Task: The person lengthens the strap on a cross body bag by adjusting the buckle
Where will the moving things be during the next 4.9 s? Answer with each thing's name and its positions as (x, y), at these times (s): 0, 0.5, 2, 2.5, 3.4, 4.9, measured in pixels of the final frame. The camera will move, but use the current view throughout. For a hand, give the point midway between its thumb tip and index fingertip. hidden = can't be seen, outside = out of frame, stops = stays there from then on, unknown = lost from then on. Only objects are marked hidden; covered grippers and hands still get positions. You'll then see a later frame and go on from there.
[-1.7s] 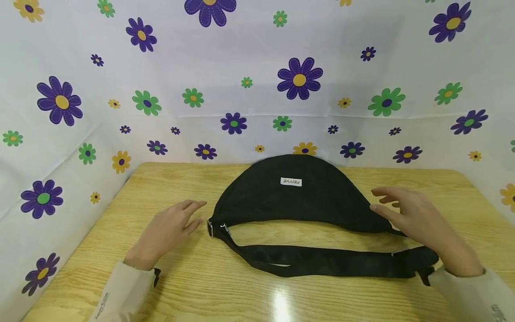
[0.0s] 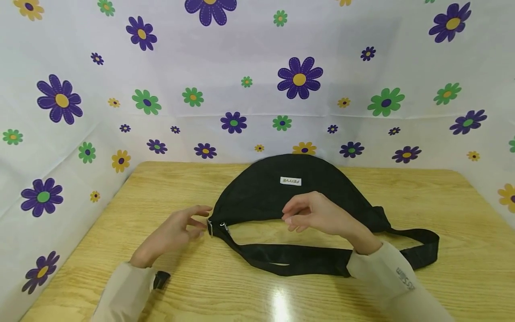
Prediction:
left hand: (212, 218) (213, 220) (218, 214) (223, 213) (228, 213) (230, 213)
right hand: (285, 217) (273, 223) (247, 239) (255, 227) (245, 218) (238, 213)

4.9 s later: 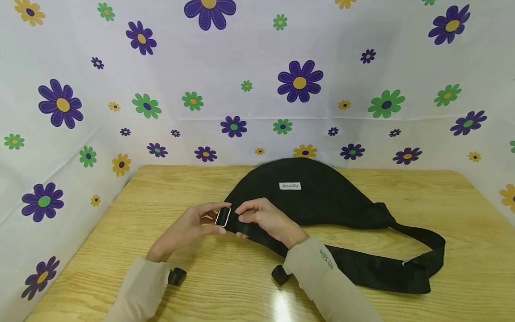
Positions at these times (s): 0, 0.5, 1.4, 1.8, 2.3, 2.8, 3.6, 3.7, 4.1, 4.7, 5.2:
right hand: (238, 216) (239, 216) (240, 222) (240, 220) (246, 224) (240, 222) (247, 226) (247, 225) (244, 224) stops

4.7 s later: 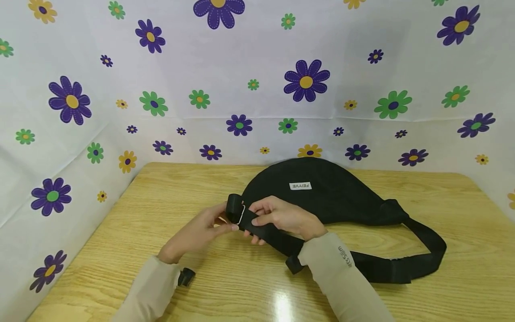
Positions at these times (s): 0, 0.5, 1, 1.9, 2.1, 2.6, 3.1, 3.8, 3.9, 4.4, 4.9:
right hand: (249, 222) (248, 221) (248, 218) (237, 211) (236, 211) (238, 212) (242, 212) (257, 214) (260, 214) (270, 217) (287, 217)

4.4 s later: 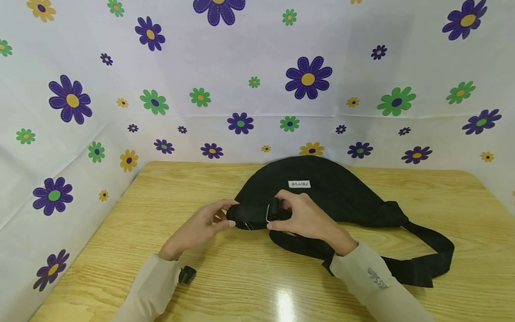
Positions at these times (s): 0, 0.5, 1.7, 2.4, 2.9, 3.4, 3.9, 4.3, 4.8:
left hand: (239, 211) (236, 211) (247, 197) (276, 198) (287, 203) (289, 208) (293, 218) stops
right hand: (272, 216) (288, 216) (291, 221) (291, 221) (290, 221) (292, 218) (301, 218) (307, 220) (306, 220)

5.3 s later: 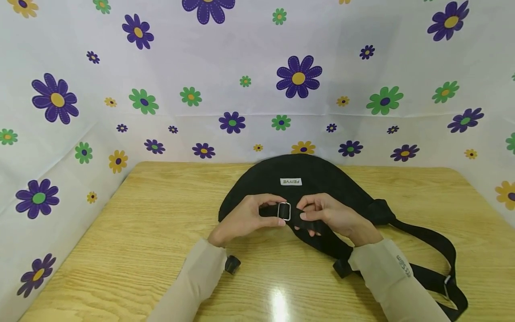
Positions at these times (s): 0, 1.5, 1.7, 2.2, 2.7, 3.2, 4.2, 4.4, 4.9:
left hand: (287, 210) (283, 204) (283, 203) (284, 204) (290, 210) (281, 200) (289, 208) (284, 202) (283, 201)

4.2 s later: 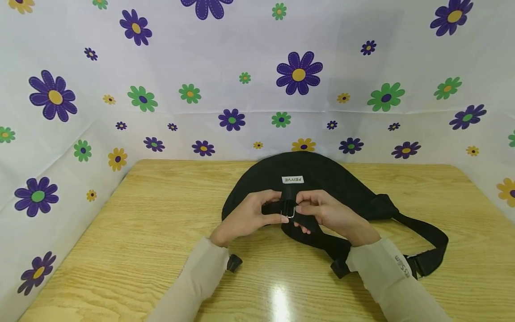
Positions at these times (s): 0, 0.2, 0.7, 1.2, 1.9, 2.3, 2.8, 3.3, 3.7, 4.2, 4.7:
left hand: (289, 206) (284, 200) (283, 199) (290, 208) (284, 206) (283, 205) (281, 204) (281, 204) (282, 206) (279, 209) (273, 208)
right hand: (296, 210) (297, 211) (299, 213) (294, 208) (296, 203) (294, 202) (286, 202) (283, 203) (287, 204) (291, 206) (299, 208)

